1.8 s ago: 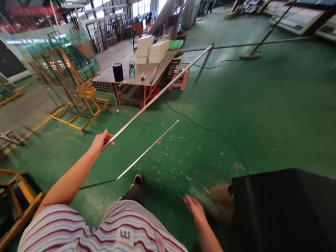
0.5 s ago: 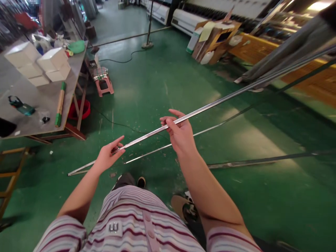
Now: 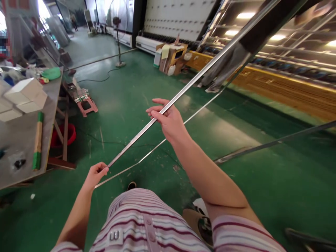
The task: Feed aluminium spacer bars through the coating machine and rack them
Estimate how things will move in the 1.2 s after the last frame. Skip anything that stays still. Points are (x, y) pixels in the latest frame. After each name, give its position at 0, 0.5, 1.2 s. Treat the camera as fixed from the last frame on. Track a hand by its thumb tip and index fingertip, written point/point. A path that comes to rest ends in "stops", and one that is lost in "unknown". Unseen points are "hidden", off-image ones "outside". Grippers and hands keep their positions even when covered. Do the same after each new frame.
rectangular aluminium spacer frame: (176, 99) (122, 146) (99, 155)
left hand: (109, 168)/(108, 172) (89, 144)/(93, 151) (66, 154)/(74, 161)
right hand: (149, 111)/(152, 100) (142, 134)/(142, 123) (137, 154)/(136, 146)

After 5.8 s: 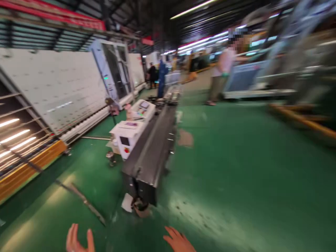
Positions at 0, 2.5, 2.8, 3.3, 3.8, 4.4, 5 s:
left hand: (85, 230)/(72, 225) (173, 102)/(172, 102) (174, 100)/(172, 101) (183, 89)/(182, 90) (183, 91)/(182, 89) (180, 100)/(177, 101) (179, 102)/(177, 103)
right hand: outside/(175, 240) (206, 93)/(208, 95) (193, 90)/(193, 92) (184, 87)/(182, 89) (182, 88)/(182, 89) (177, 91)/(177, 93) (177, 93)/(177, 94)

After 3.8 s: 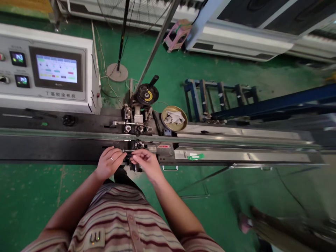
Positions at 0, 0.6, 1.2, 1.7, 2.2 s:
left hand: (121, 158)/(127, 155) (87, 149)/(85, 142) (85, 148)/(82, 142) stops
right hand: (133, 156)/(131, 155) (148, 133)/(146, 133) (145, 132)/(146, 133) (139, 131)/(141, 134) (138, 128)/(142, 132)

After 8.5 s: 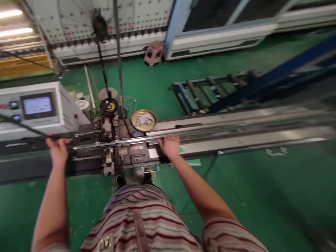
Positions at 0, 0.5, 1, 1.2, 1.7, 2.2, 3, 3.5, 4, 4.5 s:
rectangular aluminium spacer frame: (168, 137) (201, 127) (179, 132) (155, 139) (101, 153) (54, 164) (181, 140) (261, 128) (224, 130) (162, 138)
right hand: (159, 141)/(162, 140) (236, 115)/(249, 115) (189, 124)/(185, 127) (166, 132)/(163, 136) (113, 145)/(111, 148) (71, 151)/(69, 155) (219, 117)/(215, 110) (267, 121)/(299, 112) (225, 128)/(243, 126) (179, 134)/(185, 135)

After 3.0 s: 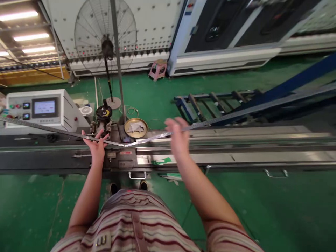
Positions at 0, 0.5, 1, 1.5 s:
rectangular aluminium spacer frame: (147, 140) (232, 140) (201, 139) (143, 141)
left hand: (104, 137)/(84, 132) (162, 131)/(152, 119) (139, 131)/(132, 119) (82, 133)/(75, 124)
right hand: (177, 123)/(178, 118) (250, 137)/(280, 131) (211, 140)/(229, 140) (163, 140)/(170, 142)

